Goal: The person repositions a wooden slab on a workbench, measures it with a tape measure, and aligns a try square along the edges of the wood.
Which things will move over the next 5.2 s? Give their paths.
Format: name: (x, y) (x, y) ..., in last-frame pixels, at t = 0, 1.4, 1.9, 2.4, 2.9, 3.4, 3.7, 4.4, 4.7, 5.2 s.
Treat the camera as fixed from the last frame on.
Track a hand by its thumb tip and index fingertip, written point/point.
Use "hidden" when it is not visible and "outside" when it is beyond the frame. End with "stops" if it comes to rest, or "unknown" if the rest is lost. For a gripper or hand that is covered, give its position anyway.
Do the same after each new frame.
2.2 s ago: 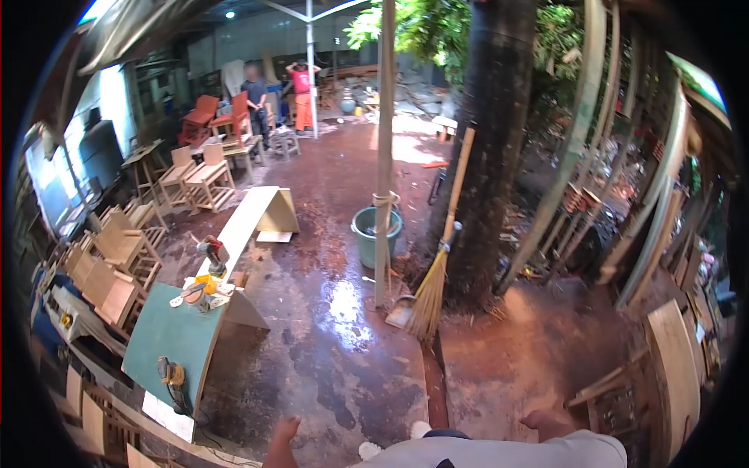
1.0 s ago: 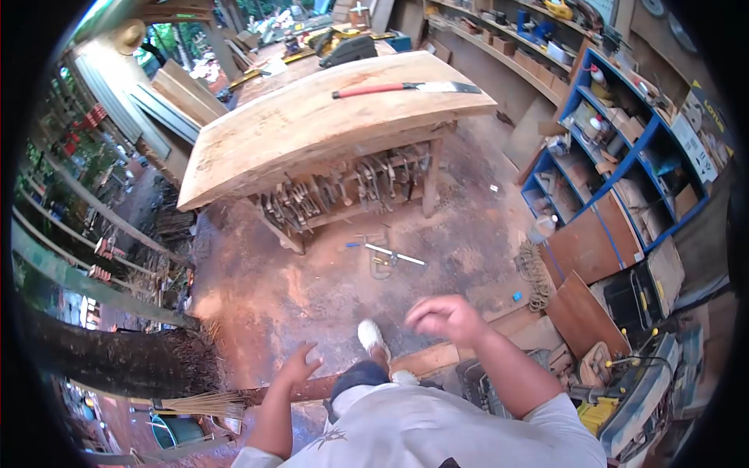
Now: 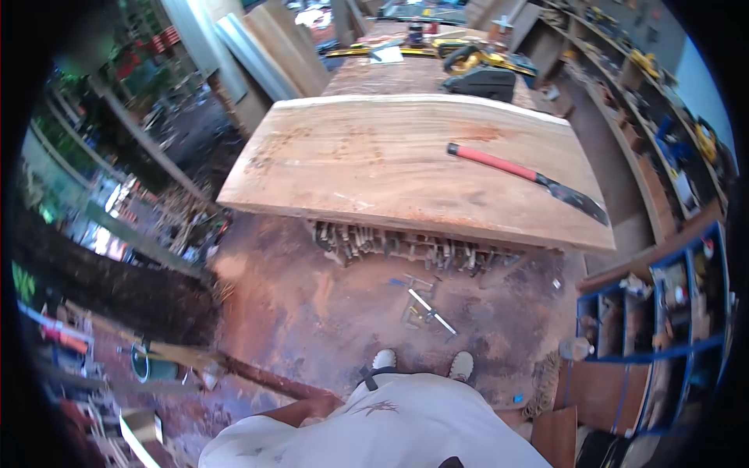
left hand: (338, 414)/(344, 410) (360, 395)/(366, 406) (401, 390)/(398, 393) (368, 368)/(365, 366) (281, 372)/(284, 375) (286, 409)/(291, 413) (280, 397)/(285, 402) (263, 373)/(266, 376) (258, 350)/(262, 353) (377, 272)/(370, 260)
right hand: (485, 436)/(486, 431) (517, 375)/(514, 365) (534, 388)/(527, 380) (572, 239)/(574, 232) (303, 198)/(322, 177) (251, 181)/(258, 164) (205, 224)/(204, 208) (198, 262)/(189, 253) (303, 183)/(311, 164) (596, 312)/(606, 309)

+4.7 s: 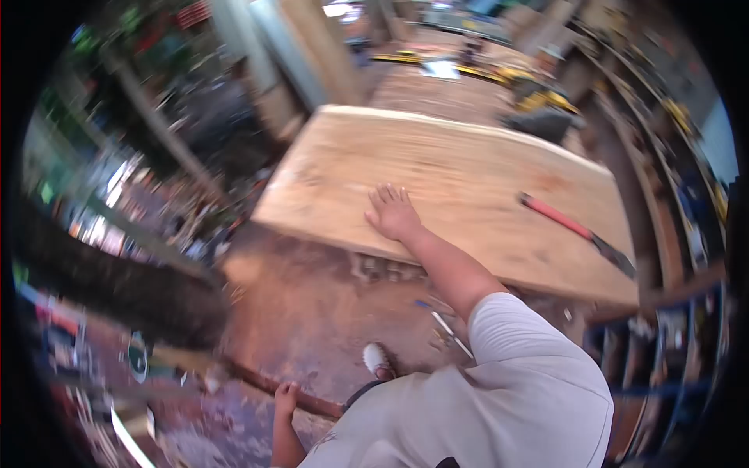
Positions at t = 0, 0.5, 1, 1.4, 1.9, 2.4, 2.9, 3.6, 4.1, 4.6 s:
red-handled pull saw: (582, 232) (582, 232) (582, 232) (578, 229) (415, 115) (394, 105) stops
left hand: (296, 384)/(299, 386) (451, 324)/(445, 311) (503, 246)/(496, 219) (284, 175)/(263, 174) (338, 181)/(323, 161) (332, 182)/(321, 160) (340, 180)/(326, 159) (513, 190)/(495, 171) (599, 231)/(596, 211) (446, 298)/(413, 295)
right hand: (372, 216)/(379, 194) (614, 355)/(622, 352) (581, 266)/(591, 246) (555, 219)/(565, 207) (378, 130)/(377, 122) (373, 126)/(374, 112) (566, 191)/(573, 192) (631, 239)/(635, 235) (645, 253)/(648, 251) (546, 263)/(536, 236)

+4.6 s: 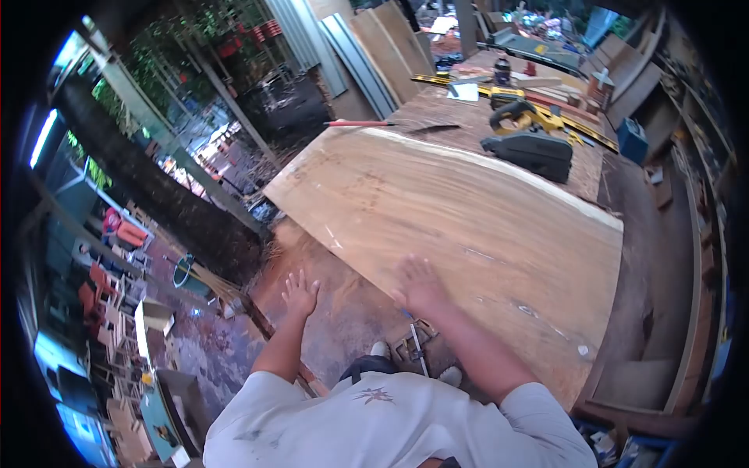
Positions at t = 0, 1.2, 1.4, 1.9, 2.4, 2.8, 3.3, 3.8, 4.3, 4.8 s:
left hand: (323, 278)/(305, 266) (257, 233)/(249, 231) (272, 260)/(266, 252) (295, 268)/(284, 256) (426, 304)/(435, 277) (370, 244)/(362, 221) unknown
right hand: (405, 286)/(413, 258) (309, 248)/(324, 231) (298, 242)/(308, 225) (584, 390)/(593, 397) (569, 353)/(575, 348) (556, 334)/(578, 329) (448, 267)/(468, 255) (453, 266)/(470, 256) (455, 269)/(473, 263) (340, 252)/(350, 240)

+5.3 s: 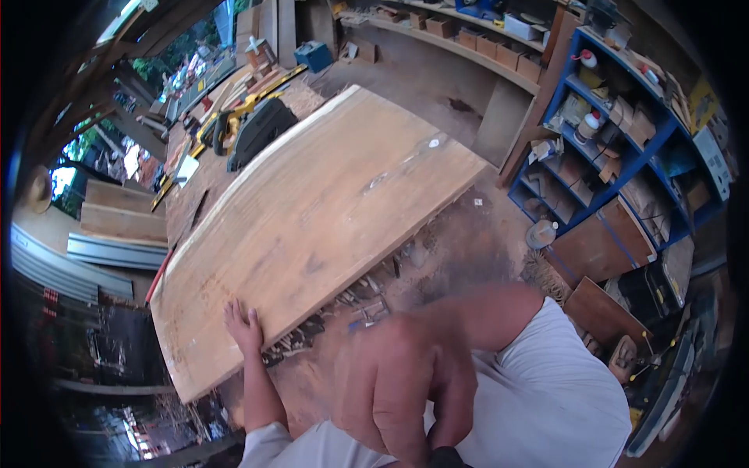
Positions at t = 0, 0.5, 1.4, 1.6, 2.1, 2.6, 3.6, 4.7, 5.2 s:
left hand: (253, 311)/(235, 300) (256, 307)/(233, 298) (302, 267)/(273, 269) (346, 203)/(315, 204) (348, 168)/(319, 169) (346, 170)/(319, 169) (363, 143)/(345, 154) (344, 83)/(332, 89) (422, 101)/(439, 107)
right hand: (447, 466)/(414, 460) (310, 265)/(311, 235) (541, 248)/(540, 246) (556, 252)/(556, 255) (480, 134)/(477, 135) (373, 83)/(368, 80) (362, 88)/(350, 95) (324, 70)/(322, 76) (317, 72)/(316, 77)

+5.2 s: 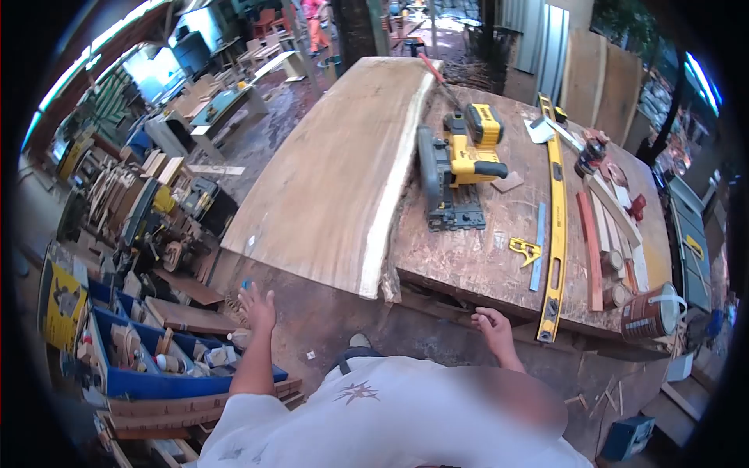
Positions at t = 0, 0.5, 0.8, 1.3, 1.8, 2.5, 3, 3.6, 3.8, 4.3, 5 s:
white sheet of paper: (540, 131) (540, 131) (540, 131) (540, 131) (540, 131) (540, 131) (543, 130) (491, 236) (427, 316) (456, 279) (498, 248)
left hand: (271, 292)/(252, 283) (317, 246)/(304, 226) (311, 242)/(301, 226) (332, 261)/(307, 246) (348, 260)/(319, 246) (351, 254)/(321, 247) (353, 255)/(325, 247) (369, 280)/(362, 249) (391, 308)/(387, 269) (429, 276)/(428, 276) (463, 266)/(459, 250)
right hand: (479, 317)/(476, 310) (460, 292)/(458, 288) (487, 256)/(485, 254) (540, 166)/(539, 163) (546, 146)/(549, 146) (549, 126)/(556, 129) (554, 124)/(556, 131) (521, 229)/(521, 235) (448, 303)/(462, 303) (508, 298)/(514, 279) (531, 295)/(533, 283)

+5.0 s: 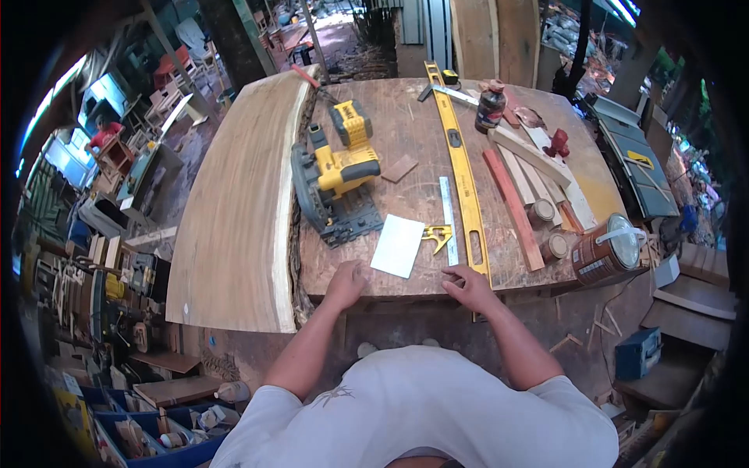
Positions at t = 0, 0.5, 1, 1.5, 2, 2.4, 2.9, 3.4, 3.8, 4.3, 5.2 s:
yellow and black tape measure: (449, 77) (449, 77) (449, 77) (449, 77) (448, 73) (448, 76) (461, 86) (396, 317) (391, 363) (463, 382) (342, 386)
left hand: (366, 276)/(358, 261) (288, 285)/(280, 269) (290, 255)/(276, 241) (293, 249)/(278, 239) (299, 235)/(279, 235) (302, 228)/(281, 226) (292, 250)/(277, 238) (312, 279)/(309, 267) (376, 367)/(374, 350) (334, 371)/(322, 377) (287, 354)/(304, 354)
right hand: (444, 286)/(444, 272) (396, 263)/(401, 250) (422, 188)/(424, 184) (440, 90)/(444, 87) (446, 77)/(451, 68) (442, 75)/(452, 71) (477, 78)/(454, 75) (393, 320)/(391, 295) (377, 385)/(382, 351) (462, 395)/(452, 373) (332, 400)/(330, 377)

